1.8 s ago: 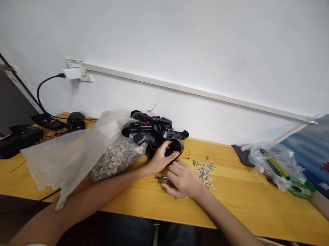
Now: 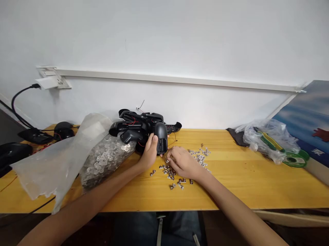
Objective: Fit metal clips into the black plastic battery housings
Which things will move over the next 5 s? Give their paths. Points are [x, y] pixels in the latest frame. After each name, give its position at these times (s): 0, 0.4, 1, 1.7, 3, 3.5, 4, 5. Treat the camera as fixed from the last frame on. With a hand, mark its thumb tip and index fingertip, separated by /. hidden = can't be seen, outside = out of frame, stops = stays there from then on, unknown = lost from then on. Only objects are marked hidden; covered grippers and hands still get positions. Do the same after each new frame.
black plastic battery housing: hidden [159, 140] [160, 141] [161, 142] [164, 134] [164, 135] [165, 136] [166, 138]
right hand: [170, 158]/[168, 161] [171, 156]/[166, 157] [170, 152]/[172, 150] [175, 152]/[174, 152] [175, 145]/[176, 144] [172, 148]/[173, 146] [171, 148]/[172, 148] [174, 155]/[175, 152]

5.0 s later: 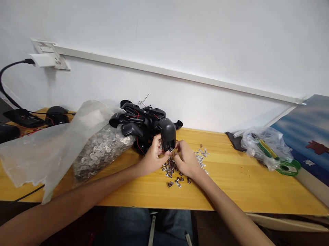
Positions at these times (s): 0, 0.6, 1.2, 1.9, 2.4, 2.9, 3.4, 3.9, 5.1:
black plastic battery housing: [168, 134] [172, 135] [169, 136] [168, 139] [163, 140] [160, 150] [160, 152] [177, 143] [222, 137]
left hand: [171, 153]/[166, 136] [172, 155]/[169, 139] [171, 154]/[168, 139] [173, 154]/[171, 143] [173, 159]/[172, 140] [175, 155]/[177, 138] [175, 157]/[174, 140] [173, 161]/[177, 148] [172, 167]/[179, 158]
right hand: [174, 152]/[175, 149] [175, 153]/[175, 151] [174, 154]/[175, 153] [182, 144]/[179, 148] [180, 146]/[175, 152] unknown

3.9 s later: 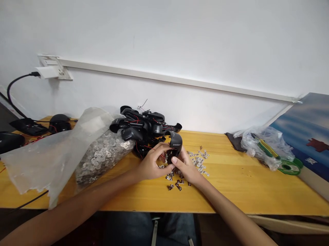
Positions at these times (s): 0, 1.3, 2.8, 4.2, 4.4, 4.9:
black plastic battery housing: [175, 146] [221, 139] [221, 144] stops
black plastic battery housing: [173, 128] [173, 128] [180, 126] [171, 139] [171, 138] [172, 135]
left hand: [172, 165]/[175, 151] [171, 171]/[178, 161] [171, 164]/[177, 155] [167, 146]/[169, 152] [167, 146]/[169, 152] [173, 143]/[178, 144]
right hand: [173, 158]/[168, 146] [218, 143]/[224, 143] [183, 131]/[184, 123] [191, 145]/[188, 142] [190, 154]/[186, 152] [189, 151]/[189, 152]

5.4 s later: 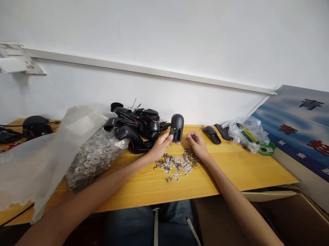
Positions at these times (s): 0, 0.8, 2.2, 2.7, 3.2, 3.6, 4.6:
black plastic battery housing: [177, 128] [175, 133] hidden [169, 135] [165, 135] [165, 136] [167, 133]
right hand: [187, 136]/[187, 138] [181, 142]/[180, 144] [181, 148]/[181, 151] [179, 148]/[175, 148] [179, 148]/[177, 149] [188, 145]/[186, 148] [186, 138]/[185, 139]

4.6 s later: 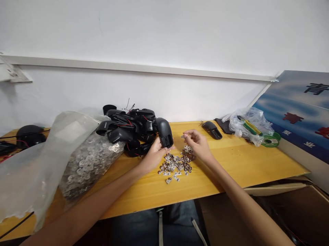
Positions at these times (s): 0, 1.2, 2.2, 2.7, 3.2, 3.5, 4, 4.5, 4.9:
black plastic battery housing: [164, 133] [163, 134] [165, 135] [162, 137] [158, 147] [158, 147] [160, 139] [218, 113] [220, 125]
small metal clip: [183, 136] [173, 147] [172, 150] hidden hidden hidden hidden hidden hidden
left hand: [171, 148]/[169, 138] [173, 150]/[169, 137] [172, 149]/[171, 141] [175, 151]/[168, 147] [175, 153]/[168, 138] [175, 152]/[168, 136] [173, 155]/[170, 144] [170, 148]/[170, 136] [164, 142]/[167, 137]
right hand: [184, 136]/[183, 137] [174, 147]/[175, 144] [173, 149]/[177, 152] [177, 142]/[176, 146] [175, 149]/[171, 152] [174, 150]/[171, 154] [172, 150]/[171, 135] [208, 119]/[211, 116] [215, 126]/[224, 127]

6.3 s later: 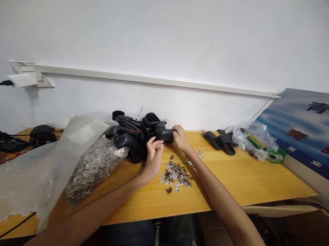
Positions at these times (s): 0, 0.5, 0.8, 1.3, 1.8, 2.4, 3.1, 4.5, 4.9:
black plastic battery housing: [166, 135] [179, 124] [180, 123] [166, 142] [167, 144] [167, 141] [164, 140] [168, 144] [168, 144]
small metal clip: hidden hidden hidden hidden hidden [192, 140] [171, 151] [176, 157] [176, 159]
left hand: [161, 144]/[156, 138] [164, 146]/[158, 136] [165, 148]/[161, 135] [166, 144]/[168, 146] [166, 148]/[169, 147] [174, 155]/[173, 144] [173, 155]/[170, 140] [173, 156]/[173, 146] [173, 155]/[173, 146]
right hand: [174, 132]/[172, 132] [178, 130]/[176, 130] [179, 127]/[178, 129] [198, 143]/[194, 142] [199, 149]/[198, 149] [192, 142]/[193, 142] [171, 150]/[173, 151] [176, 157]/[175, 160] [177, 158]/[176, 160]

